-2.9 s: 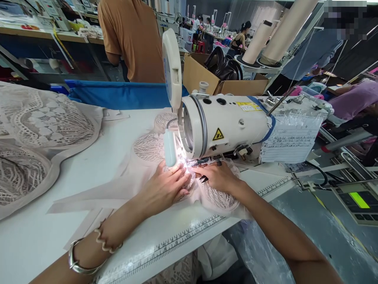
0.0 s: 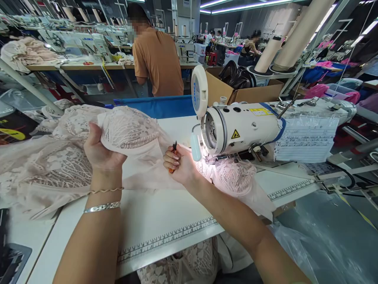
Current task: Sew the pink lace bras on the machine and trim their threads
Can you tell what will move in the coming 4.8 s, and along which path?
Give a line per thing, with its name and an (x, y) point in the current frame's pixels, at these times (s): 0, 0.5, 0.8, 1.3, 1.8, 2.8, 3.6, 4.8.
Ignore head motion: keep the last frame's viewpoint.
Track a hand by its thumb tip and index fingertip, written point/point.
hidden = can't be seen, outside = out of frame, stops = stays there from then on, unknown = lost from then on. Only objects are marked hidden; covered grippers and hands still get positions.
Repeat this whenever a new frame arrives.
pink lace bra: (133, 140) (149, 187) (169, 245) outside outside outside outside outside
black thread snips: (174, 154) (203, 173) (207, 230) outside (247, 235) outside (278, 278) (275, 252)
right hand: (174, 145)/(174, 150) (188, 169)/(183, 188) (198, 237)/(206, 242) outside (238, 242)/(246, 252) outside outside (253, 260)/(260, 267)

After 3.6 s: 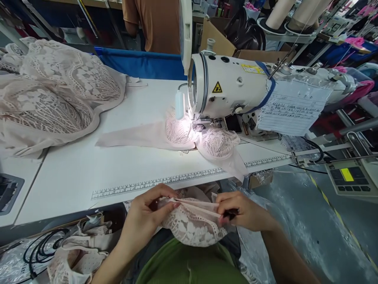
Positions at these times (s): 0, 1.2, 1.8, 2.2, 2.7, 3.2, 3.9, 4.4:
pink lace bra: (194, 221) (192, 211) (200, 206) (203, 204) (203, 201) (203, 204) (200, 208) (200, 209)
black thread snips: (230, 213) (232, 196) (220, 198) (224, 193) (223, 193) (229, 185) (218, 190) (217, 190)
left hand: (177, 199)/(178, 201) (180, 208)/(182, 199) (195, 200)/(191, 212) (195, 202)/(192, 213) (197, 202)/(194, 206) (206, 194)/(206, 202) (206, 195)/(208, 199) (207, 198)/(207, 202)
right hand: (214, 216)/(219, 223) (213, 200)/(217, 204) (203, 205)/(207, 196) (209, 194)/(213, 196) (206, 194)/(213, 191) (219, 182)/(217, 194) (205, 190)/(205, 190) (203, 193)/(206, 191)

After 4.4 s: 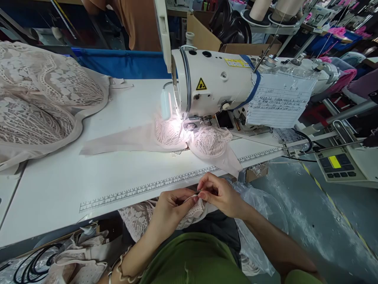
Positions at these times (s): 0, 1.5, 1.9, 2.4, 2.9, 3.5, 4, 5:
pink lace bra: (194, 211) (190, 209) (191, 210) (191, 211) (195, 208) (196, 209) (184, 207) (192, 217)
black thread snips: (211, 189) (213, 195) (213, 193) (211, 191) (212, 188) (250, 202) (246, 183) (211, 221)
left hand: (201, 198)/(202, 202) (193, 190)/(194, 195) (196, 192)/(196, 194) (199, 193)/(196, 200) (200, 193)/(198, 200) (171, 210)/(176, 212) (159, 208)/(156, 212) (184, 212)/(177, 212)
right hand: (196, 194)/(200, 192) (200, 199)/(204, 197) (195, 195)/(204, 199) (191, 203)/(200, 193) (194, 191)/(199, 193) (230, 192)/(230, 193) (229, 177)/(228, 181) (196, 207)/(196, 207)

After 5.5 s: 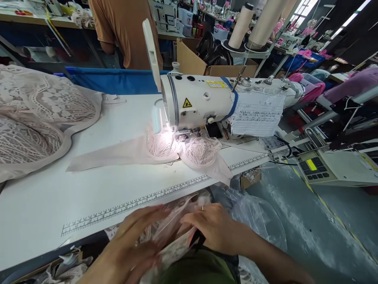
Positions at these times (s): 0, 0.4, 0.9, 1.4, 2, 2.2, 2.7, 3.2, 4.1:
pink lace bra: (174, 233) (176, 240) (158, 222) (147, 195) stops
pink lace bra: (178, 149) (178, 149) (178, 149) (181, 150) (177, 150) (177, 150) (176, 149) (180, 151) (175, 156)
black thread snips: (197, 238) (205, 211) (202, 173) (204, 141) (193, 151) (192, 151) (190, 152) stops
right hand: (190, 228)/(187, 231) (198, 211)/(202, 221) (199, 170)/(195, 171) (196, 140)/(195, 140) (196, 148)/(181, 145) (194, 148)/(179, 145) (193, 148)/(183, 146) (186, 146)/(190, 146) (192, 150)/(180, 146)

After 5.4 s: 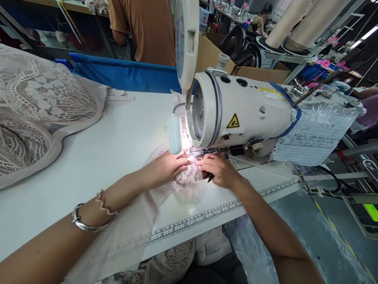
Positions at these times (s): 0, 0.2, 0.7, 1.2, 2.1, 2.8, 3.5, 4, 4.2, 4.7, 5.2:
pink lace bra: (183, 172) (182, 172) (184, 171) (182, 168) (171, 159) (168, 156) (164, 150) (151, 142) (152, 139) stops
black thread snips: (208, 176) (207, 175) (208, 176) (207, 178) (210, 181) (209, 175) (209, 172) (210, 177) (214, 196) (215, 214) (212, 222)
left hand: (187, 165)/(190, 166) (186, 163)/(187, 167) (184, 168)/(190, 167) (181, 165)/(190, 167) (187, 173)/(195, 174) (182, 167)/(194, 166) (178, 159)/(190, 160) (160, 148)/(159, 138) (86, 142)/(65, 123) outside (70, 198)/(93, 174)
right hand: (207, 165)/(196, 170) (207, 164)/(195, 168) (203, 166)/(193, 168) (203, 166)/(195, 170) (201, 171)/(201, 177) (206, 165)/(198, 170) (207, 163)/(198, 167) (216, 171)/(206, 177) (220, 189)/(207, 192) (221, 209)/(203, 209) outside

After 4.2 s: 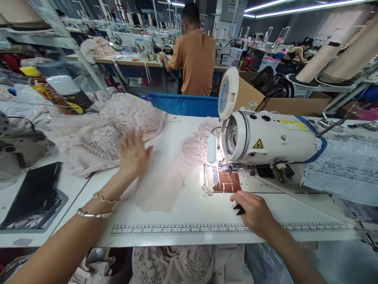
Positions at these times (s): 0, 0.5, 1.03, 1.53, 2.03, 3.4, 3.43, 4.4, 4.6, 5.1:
pink lace bra: (109, 130) (111, 134) (185, 217) (202, 228) (207, 218) (199, 222) (199, 222) (201, 217) (209, 218) (230, 214)
black thread snips: (239, 209) (239, 227) (236, 230) (233, 235) (225, 210) (203, 231) (204, 229) (213, 225) (220, 218) (226, 181)
left hand: (154, 147)/(147, 134) (115, 150)/(121, 146) (155, 176)/(165, 166) (204, 240)/(204, 232) (208, 223)/(200, 235) (191, 190)/(185, 207) (190, 190)/(185, 205) unknown
right hand: (245, 204)/(233, 203) (245, 224)/(227, 218) (209, 256)/outside (220, 224)/(215, 238) (215, 206)/(222, 222) (196, 231)/(202, 237) (196, 231)/(203, 241) (206, 224)/(209, 232) (219, 220)/(218, 223) (228, 183)/(224, 180)

